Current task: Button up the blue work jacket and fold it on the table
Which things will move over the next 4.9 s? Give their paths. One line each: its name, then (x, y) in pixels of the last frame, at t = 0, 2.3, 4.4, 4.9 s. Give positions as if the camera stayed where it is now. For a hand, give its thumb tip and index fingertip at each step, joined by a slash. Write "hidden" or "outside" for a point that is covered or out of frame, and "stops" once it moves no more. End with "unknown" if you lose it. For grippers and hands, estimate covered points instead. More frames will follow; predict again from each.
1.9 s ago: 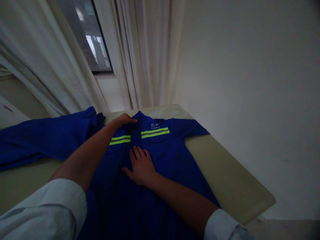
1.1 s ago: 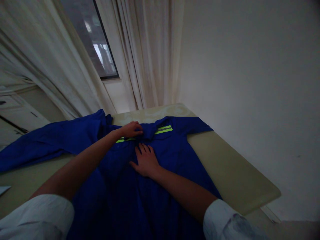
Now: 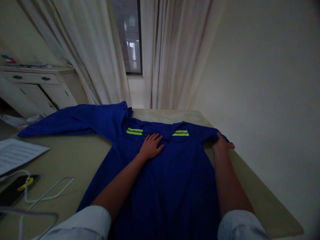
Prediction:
blue work jacket with reflective stripes: (162, 175) (153, 171) (168, 182) (160, 141)
left hand: (163, 146)/(162, 137) (138, 133)/(138, 126) unknown

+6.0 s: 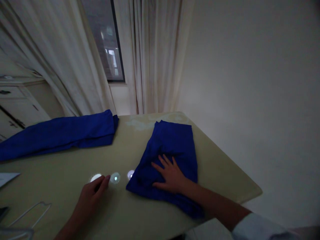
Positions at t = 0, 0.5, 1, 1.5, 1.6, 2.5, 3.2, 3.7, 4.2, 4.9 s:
blue work jacket with reflective stripes: (170, 159) (186, 129) (191, 126) stops
blue work jacket with reflective stripes: (62, 133) (62, 133) (50, 135) (118, 160) (133, 170) (142, 135) (139, 181) (146, 180) (142, 180) (140, 184)
left hand: (113, 175)/(108, 186) (113, 175)/(109, 187) (104, 131)/(104, 128) (141, 169)/(144, 149) (121, 152)/(120, 141) (88, 152)/(90, 144) (140, 162)/(141, 156) (150, 143)/(149, 142) (97, 124)/(91, 122) (139, 154)/(141, 147)
right hand: (152, 186)/(151, 163) (188, 142)/(180, 136) (180, 159)/(175, 151) (185, 148)/(177, 148) (179, 147)/(174, 148) unknown

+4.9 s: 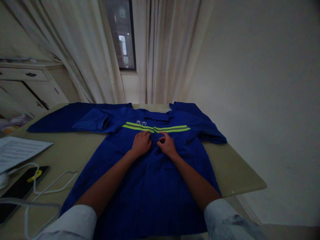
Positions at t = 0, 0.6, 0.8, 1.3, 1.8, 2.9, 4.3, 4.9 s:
left hand: (149, 141)/(151, 135) (154, 142)/(156, 140) stops

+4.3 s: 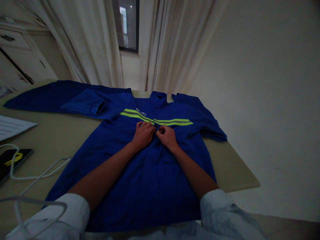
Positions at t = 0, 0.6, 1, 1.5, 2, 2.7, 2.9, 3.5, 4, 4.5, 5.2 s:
left hand: (154, 130)/(155, 130) (154, 130)/(155, 131) (154, 133)/(155, 132) (155, 133)/(154, 134) (155, 131)/(154, 133) (152, 130)/(154, 132) (153, 133)/(155, 133) (155, 134)/(155, 134) (147, 136)/(152, 133) (145, 140)/(144, 139) (145, 139)/(145, 138)
right hand: (158, 132)/(159, 132) (158, 133)/(160, 133) (157, 134)/(159, 134) (157, 134)/(159, 135) (157, 133)/(158, 135) (157, 133)/(156, 134) (157, 133)/(156, 134) (158, 132)/(158, 132) (154, 151)/(152, 149) (145, 143)/(153, 143) (150, 143)/(152, 144)

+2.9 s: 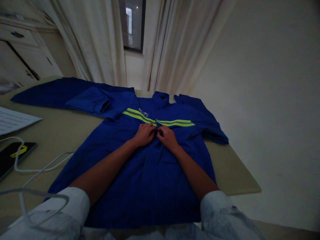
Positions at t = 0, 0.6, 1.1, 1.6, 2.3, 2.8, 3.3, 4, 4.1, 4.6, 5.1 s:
left hand: (154, 132)/(156, 133) (156, 134)/(156, 134) (148, 135)/(153, 132) (146, 140)/(145, 138) (146, 138)/(146, 138) (149, 144)/(149, 145) stops
right hand: (158, 133)/(157, 134) (159, 132)/(159, 132) (154, 151)/(152, 148) (146, 142)/(154, 143) (151, 142)/(153, 143) (153, 145)/(154, 146) stops

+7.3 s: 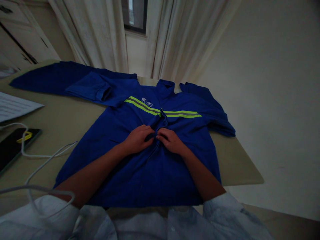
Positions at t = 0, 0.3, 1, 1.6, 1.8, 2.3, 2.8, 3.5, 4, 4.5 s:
right hand: (157, 136)/(159, 139) (157, 137)/(160, 138) (159, 138)/(160, 138) (158, 138)/(158, 137) (158, 137)/(158, 137) (157, 138)/(157, 138) (157, 137)/(157, 137) (158, 136)/(161, 137) (159, 136)/(162, 138) (158, 135)/(159, 128)

